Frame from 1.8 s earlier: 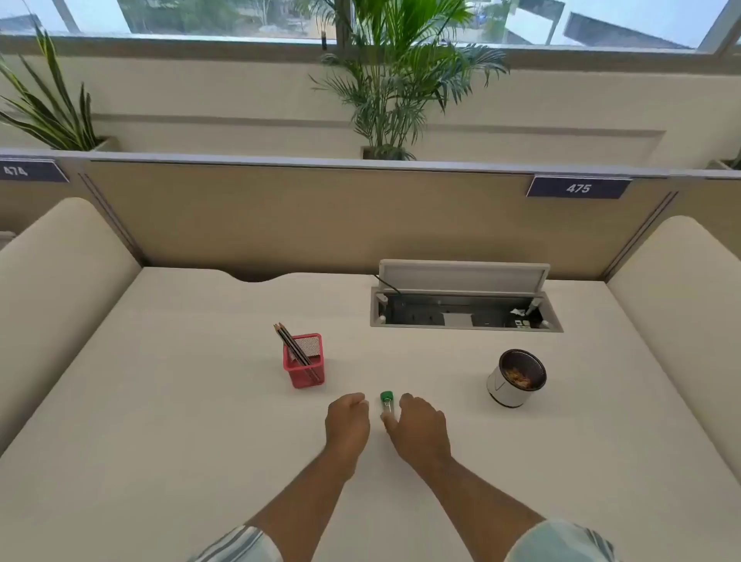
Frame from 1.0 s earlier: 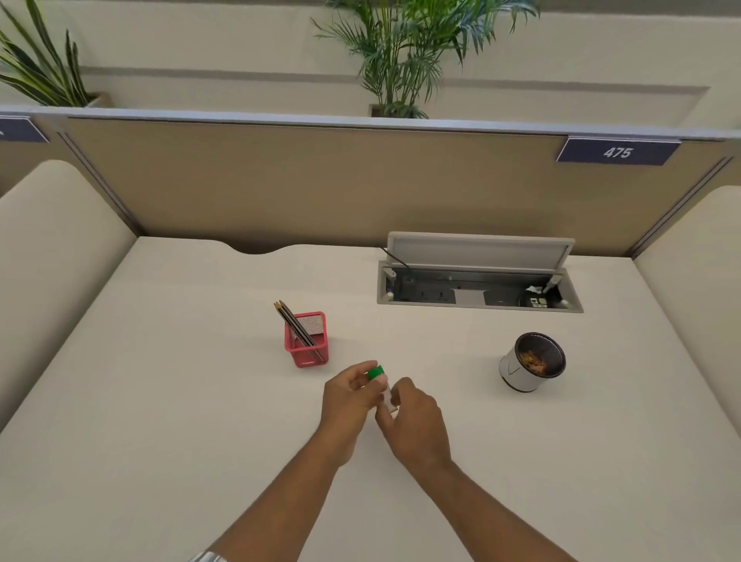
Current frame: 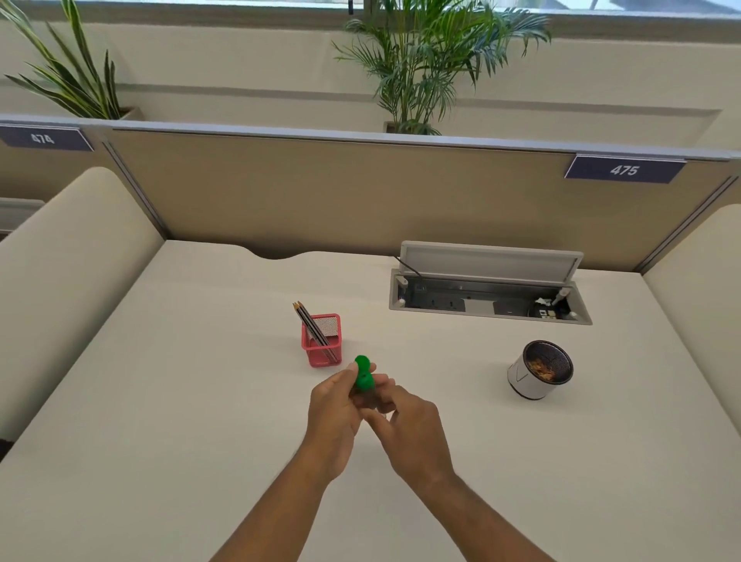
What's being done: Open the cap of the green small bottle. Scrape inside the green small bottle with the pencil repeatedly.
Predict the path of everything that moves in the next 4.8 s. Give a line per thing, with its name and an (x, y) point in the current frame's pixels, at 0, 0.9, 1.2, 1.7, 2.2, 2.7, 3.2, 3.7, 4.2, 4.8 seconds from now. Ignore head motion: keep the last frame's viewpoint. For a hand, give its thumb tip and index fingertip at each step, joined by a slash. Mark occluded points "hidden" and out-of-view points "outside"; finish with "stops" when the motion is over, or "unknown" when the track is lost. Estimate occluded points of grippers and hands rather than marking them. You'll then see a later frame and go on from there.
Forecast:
small clear bottle with green flip cap: (366, 387) (280, 362) (275, 355) (278, 357) (289, 347) (313, 357) (338, 390) (355, 401) (353, 408) (348, 407)
dark striped pencil: hidden hidden hidden (315, 323) (329, 304) (368, 372) (397, 416) (411, 457) (415, 459) (412, 468)
left hand: (351, 367)/(370, 372) (288, 364)/(291, 356) (283, 361)/(283, 349) (283, 368)/(278, 354) (288, 357)/(291, 346) (308, 353)/(311, 358) (340, 378)/(351, 385) (344, 397)/(337, 362) (334, 405)/(337, 380) (330, 404)/(331, 381)
right hand: (362, 408)/(367, 385) (324, 319)/(323, 307) (314, 307)/(310, 299) (305, 311)/(307, 310) (339, 289)/(337, 287) (359, 365)/(343, 356) (386, 412)/(376, 394) (392, 454)/(401, 441) (416, 478)/(417, 477) (404, 480)/(422, 494)

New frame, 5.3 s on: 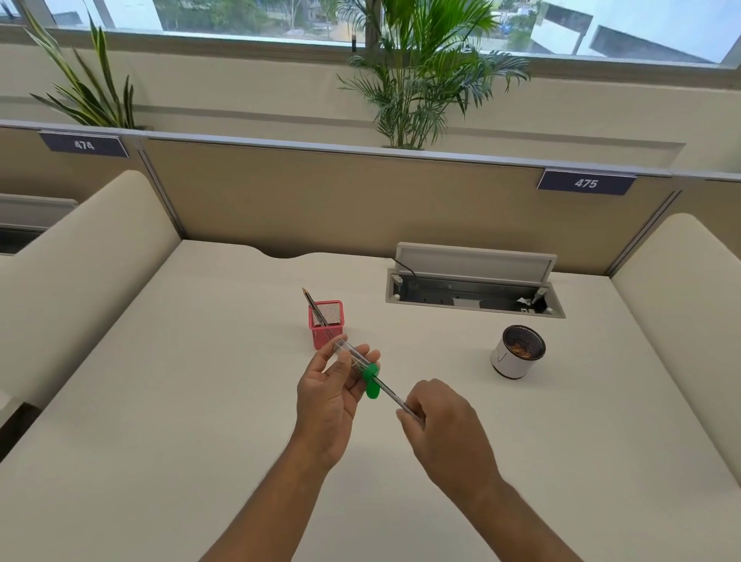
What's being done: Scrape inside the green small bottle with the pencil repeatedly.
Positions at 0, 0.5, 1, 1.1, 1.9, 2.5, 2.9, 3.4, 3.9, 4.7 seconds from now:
right hand: (398, 416)/(415, 418) (380, 417)/(402, 406) (397, 400)/(396, 417) (392, 399)/(392, 410) (394, 413)/(417, 418) (392, 412)/(415, 417) (380, 407)/(398, 413) (399, 388)/(400, 413) (397, 391)/(404, 417) (402, 396)/(394, 423)

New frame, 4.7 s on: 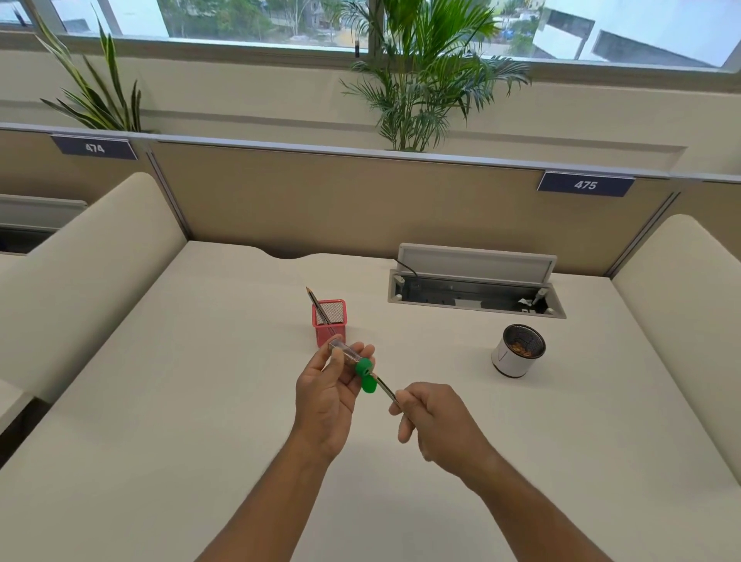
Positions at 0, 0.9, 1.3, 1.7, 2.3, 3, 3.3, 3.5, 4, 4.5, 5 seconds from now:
small clear bottle with green flip cap: (351, 356) (342, 356) (350, 356) (353, 357) (361, 357) (358, 356) (339, 344) (329, 342) (307, 337) (297, 338) (298, 338)
dark striped pencil: (405, 413) (397, 396) (400, 387) (400, 398) (404, 399) (401, 406) (406, 414) (404, 404) (362, 301) (329, 298) hidden
left hand: (335, 353)/(344, 338) (326, 353)/(338, 346) (334, 349)/(340, 343) (337, 354)/(342, 344) (346, 355)/(350, 342) (342, 354)/(350, 340) (322, 344)/(334, 331) (315, 341)/(327, 332) (298, 336)/(306, 331) (287, 338)/(295, 334) (289, 337)/(297, 333)
right hand: (403, 389)/(395, 416) (390, 383)/(389, 391) (393, 385)/(389, 384) (396, 381)/(388, 392) (387, 378)/(400, 403) (390, 378)/(382, 403) (387, 376)/(378, 401) (388, 368)/(379, 390) (361, 296)/(362, 295) (326, 293)/(329, 292) (313, 297)/(319, 285)

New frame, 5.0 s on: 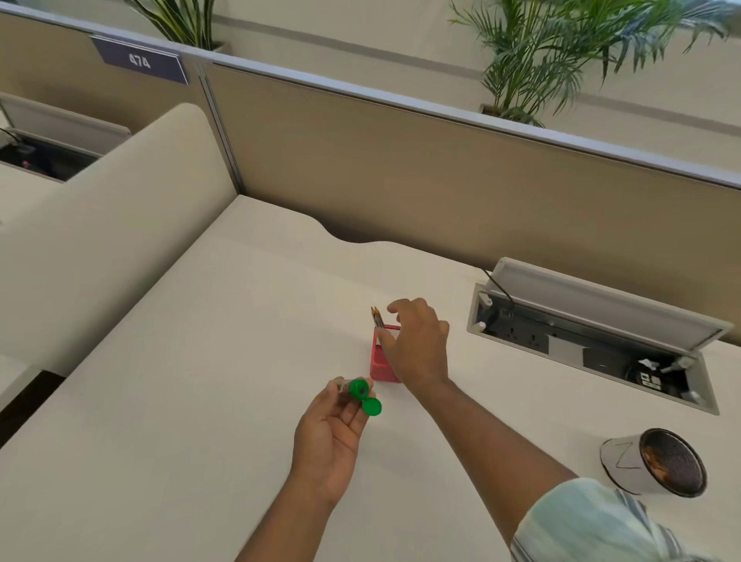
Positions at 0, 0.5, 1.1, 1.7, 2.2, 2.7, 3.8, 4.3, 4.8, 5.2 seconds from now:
small clear bottle with green flip cap: (352, 388) (353, 390) (364, 383) (420, 432) (447, 471) (429, 466) (433, 468) stops
dark striped pencil: hidden (387, 343) (432, 309) (497, 507) outside outside outside outside outside outside
left hand: (340, 384)/(351, 381) (339, 385)/(351, 382) (352, 380)/(362, 376) (399, 427)/(420, 415) (428, 466)/(437, 440) (410, 463)/(419, 438) (418, 460)/(425, 437) (413, 466)/(420, 440) stops
right hand: (379, 326)/(390, 310) (376, 310)/(374, 308) (462, 277)/(457, 280) (475, 492)/(466, 472) (503, 548)/(490, 549) outside outside outside/(526, 561) outside outside

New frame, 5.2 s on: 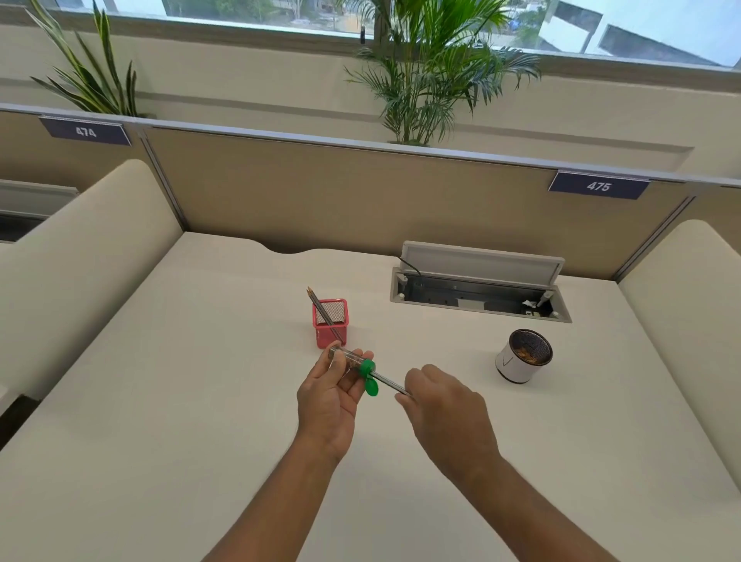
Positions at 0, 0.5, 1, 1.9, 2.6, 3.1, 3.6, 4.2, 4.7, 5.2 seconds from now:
small clear bottle with green flip cap: (354, 359) (360, 361) (357, 364) (364, 367) (363, 366) (340, 359) (313, 344) (295, 339) stops
dark striped pencil: (408, 394) (411, 405) (408, 411) (412, 414) (418, 428) (423, 429) (367, 313) (322, 293) hidden hidden
left hand: (339, 355)/(344, 344) (346, 356)/(351, 344) (340, 361)/(347, 348) (348, 363)/(354, 349) (348, 363)/(357, 349) (324, 355)/(340, 350) (300, 341)/(314, 339) (282, 336)/(294, 334) stops
right hand: (396, 405)/(414, 404) (378, 407)/(411, 403) (395, 388)/(401, 417) (377, 420)/(408, 405) (401, 394)/(399, 427) (407, 394)/(403, 423) (361, 304)/(360, 306) (319, 287)/(321, 291) (317, 305)/(322, 311) (319, 297)/(317, 287)

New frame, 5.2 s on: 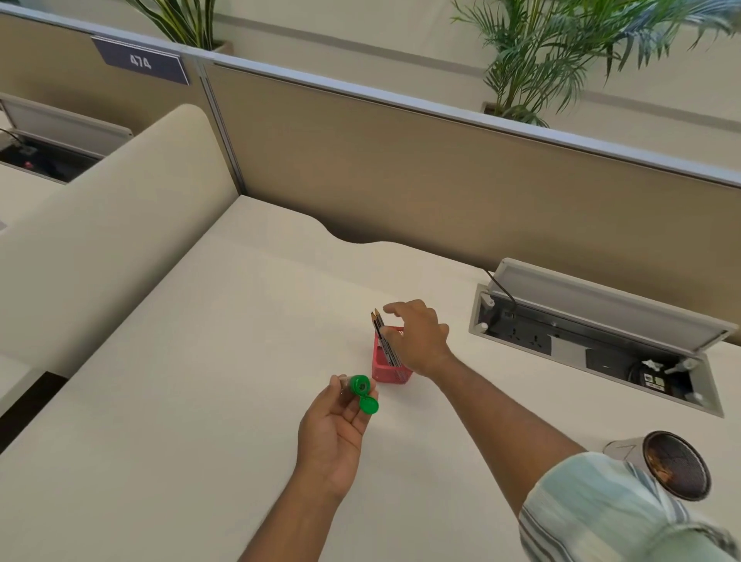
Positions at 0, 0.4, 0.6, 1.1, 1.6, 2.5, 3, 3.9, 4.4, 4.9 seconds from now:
small clear bottle with green flip cap: (353, 385) (357, 380) (363, 384) (403, 394) (465, 470) (486, 525) (467, 508) (456, 485) (456, 489) (461, 491)
dark striped pencil: hidden (392, 338) (402, 330) (501, 385) outside outside outside outside outside outside
left hand: (339, 379)/(351, 376) (344, 376)/(356, 374) (350, 378)/(358, 374) (387, 384)/(405, 376) (449, 459)/(454, 444) (467, 514)/(468, 484) (448, 498)/(449, 470) (434, 480)/(436, 455) (435, 482)/(436, 454) (440, 484)/(444, 457)
right hand: (386, 326)/(385, 310) (386, 322)/(385, 319) (406, 309)/(405, 311) (490, 383)/(482, 374) outside/(511, 548) outside outside outside outside outside

